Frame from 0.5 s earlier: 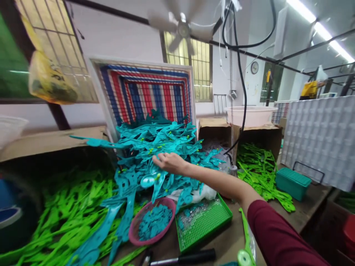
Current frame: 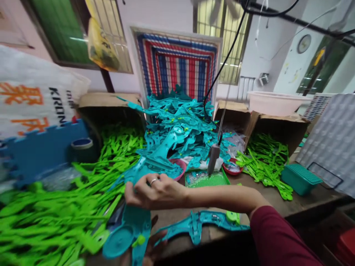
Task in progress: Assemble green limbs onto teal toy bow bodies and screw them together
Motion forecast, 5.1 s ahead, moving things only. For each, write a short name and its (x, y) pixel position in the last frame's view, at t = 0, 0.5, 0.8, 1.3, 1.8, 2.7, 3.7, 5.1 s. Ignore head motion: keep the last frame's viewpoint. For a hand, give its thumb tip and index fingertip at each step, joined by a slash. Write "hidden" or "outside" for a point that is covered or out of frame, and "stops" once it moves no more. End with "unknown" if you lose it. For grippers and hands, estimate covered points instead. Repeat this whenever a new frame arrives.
teal bow body cover half: (136, 222) (151, 238) (167, 201) (187, 217) (187, 227) (182, 198) (178, 196) (178, 196)
teal bow body half with green limbs: (191, 223) (191, 223) (191, 223) (191, 223) (191, 223) (193, 227) (177, 236) (170, 245)
right hand: (140, 191)/(125, 190) (146, 247)/(139, 252) (193, 192)/(185, 187) (209, 210)/(191, 201) (206, 217)/(188, 211) (196, 198)/(184, 189) (169, 231)/(169, 237) (161, 239)/(163, 241)

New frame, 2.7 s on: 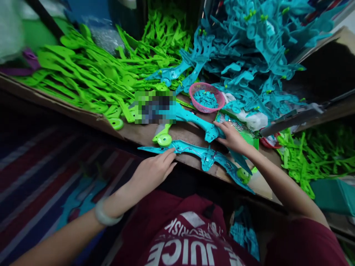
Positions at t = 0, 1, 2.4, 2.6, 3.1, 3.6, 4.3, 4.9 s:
teal bow body half with green limbs: (202, 155) (187, 150) (180, 150) (180, 151) (180, 149) (187, 149) (188, 150) (204, 154)
left hand: (174, 162)/(176, 157) (167, 150)/(175, 150) (172, 147)/(172, 151) (172, 146)/(172, 150) (173, 145)/(173, 149) (181, 149)/(182, 148) (184, 154)/(184, 152) (195, 164)/(200, 158)
right hand: (217, 138)/(211, 123) (185, 145)/(183, 148) (177, 146)/(178, 148) (178, 145)/(178, 149) (184, 146)/(180, 150) (192, 149)/(191, 150) (193, 152)/(189, 155) (204, 137)/(206, 125)

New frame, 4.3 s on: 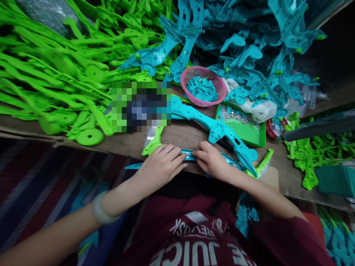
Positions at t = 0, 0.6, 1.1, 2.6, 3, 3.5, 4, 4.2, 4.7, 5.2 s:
teal bow body cover half: (213, 126) (213, 125) (200, 118) (202, 121) (204, 121) (199, 133) (193, 156) (196, 158) (198, 163) (199, 158)
teal bow body half with green limbs: (190, 155) (208, 158) (208, 159) (204, 159) (205, 160) (203, 161) (214, 166) stops
left hand: (185, 162)/(185, 158) (199, 172)/(205, 163) (204, 175)/(205, 163) (179, 168)/(179, 162) (169, 174)/(178, 168) (177, 171)/(177, 169) (178, 167)/(185, 167) (184, 177)/(190, 171) (190, 184)/(193, 181) (201, 191)/(204, 186)
right hand: (196, 157)/(191, 160) (207, 138)/(207, 123) (207, 124)/(201, 114) (207, 128)/(201, 117) (207, 126)/(202, 113) (203, 139)/(195, 119) (204, 155)/(193, 142) (207, 156)/(196, 144) (207, 156)/(195, 145) (201, 158)/(201, 147)

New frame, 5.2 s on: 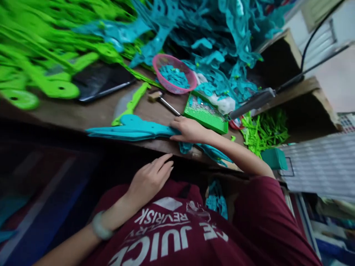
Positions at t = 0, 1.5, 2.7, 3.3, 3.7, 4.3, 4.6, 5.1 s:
teal bow body cover half: (169, 133) (178, 141) (184, 138) (178, 149) (178, 151) (168, 154) (155, 157) (156, 155)
teal bow body half with green limbs: (186, 147) (197, 144) (220, 138) (188, 148) (178, 151) (160, 155) (141, 159) (143, 158)
left hand: (171, 168)/(174, 164) (213, 161)/(223, 153) (213, 165)/(225, 155) (184, 153)/(191, 138) (139, 165)/(145, 156) (119, 157)/(118, 163) (127, 161)/(119, 163) (127, 164)/(123, 159)
right hand: (172, 139)/(172, 130) (232, 158)/(228, 156) (239, 162)/(234, 158) (195, 154)/(194, 138) (190, 159)/(186, 137) (187, 166)/(179, 143) (154, 163)/(130, 145) (157, 157)/(132, 140)

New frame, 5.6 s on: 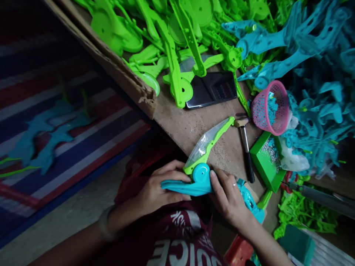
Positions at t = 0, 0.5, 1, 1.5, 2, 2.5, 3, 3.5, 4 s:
teal bow body cover half: (206, 182) (205, 182) (206, 174) (218, 174) (218, 174) (226, 178) (229, 180) (229, 180) (231, 178)
teal bow body half with green limbs: (204, 191) (204, 191) (209, 187) (227, 185) hidden hidden hidden hidden hidden
grey electric screwdriver: (327, 199) (327, 199) (327, 199) (327, 199) (327, 199) outside outside (339, 180) (333, 176)
left hand: (189, 198)/(189, 183) (192, 195)/(187, 177) (205, 180)/(195, 172) (203, 187)/(193, 187) (234, 198)/(254, 201) (248, 210)/(258, 202) (264, 171)/(272, 168) (268, 160)/(272, 158) (240, 207)/(251, 203)
right hand: (212, 189)/(212, 173) (212, 188)/(211, 173) (209, 188)/(214, 169) (225, 206)/(235, 194) (334, 216)/(347, 207) (331, 164)/(327, 151) (335, 186)/outside (316, 166)/(316, 162) (310, 164)/(310, 162)

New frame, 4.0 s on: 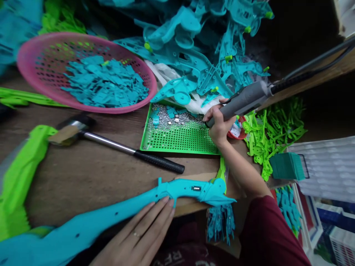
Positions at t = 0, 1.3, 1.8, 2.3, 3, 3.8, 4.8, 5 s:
teal bow body cover half: (147, 199) (137, 208) (154, 201) (143, 204) (137, 202) (143, 207) stops
grey electric screwdriver: (241, 102) (212, 254) (237, 101) (265, 234) (293, 179) (238, 99) (221, 86) (218, 85)
small teal battery cover: hidden hidden hidden hidden hidden (176, 129) (196, 187) (196, 187)
left hand: (157, 240)/(177, 213) (151, 238)/(171, 226) (157, 237)/(178, 211) (162, 221)/(172, 205) (147, 241)/(163, 215) (179, 123)/(174, 126) (195, 185)/(197, 187) (193, 185)/(195, 189)
right hand: (215, 107)/(221, 102) outside/(142, 248) (197, 105)/(197, 100) (197, 260)/(198, 199) (211, 204)/(196, 182) (212, 109)/(212, 100) (202, 106)/(205, 101) (199, 105)/(203, 102)

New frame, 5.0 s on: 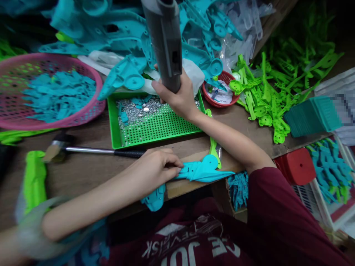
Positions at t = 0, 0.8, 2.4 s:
teal bow body cover half: (154, 194) (146, 190) (164, 189)
grey electric screwdriver: (165, 43) (165, 41) (158, 91)
left hand: (177, 168)/(182, 172) (178, 193)/(190, 180) (204, 184)/(210, 172)
right hand: (141, 81)/(155, 76) (145, 80)/(155, 70) (129, 138)/(139, 113)

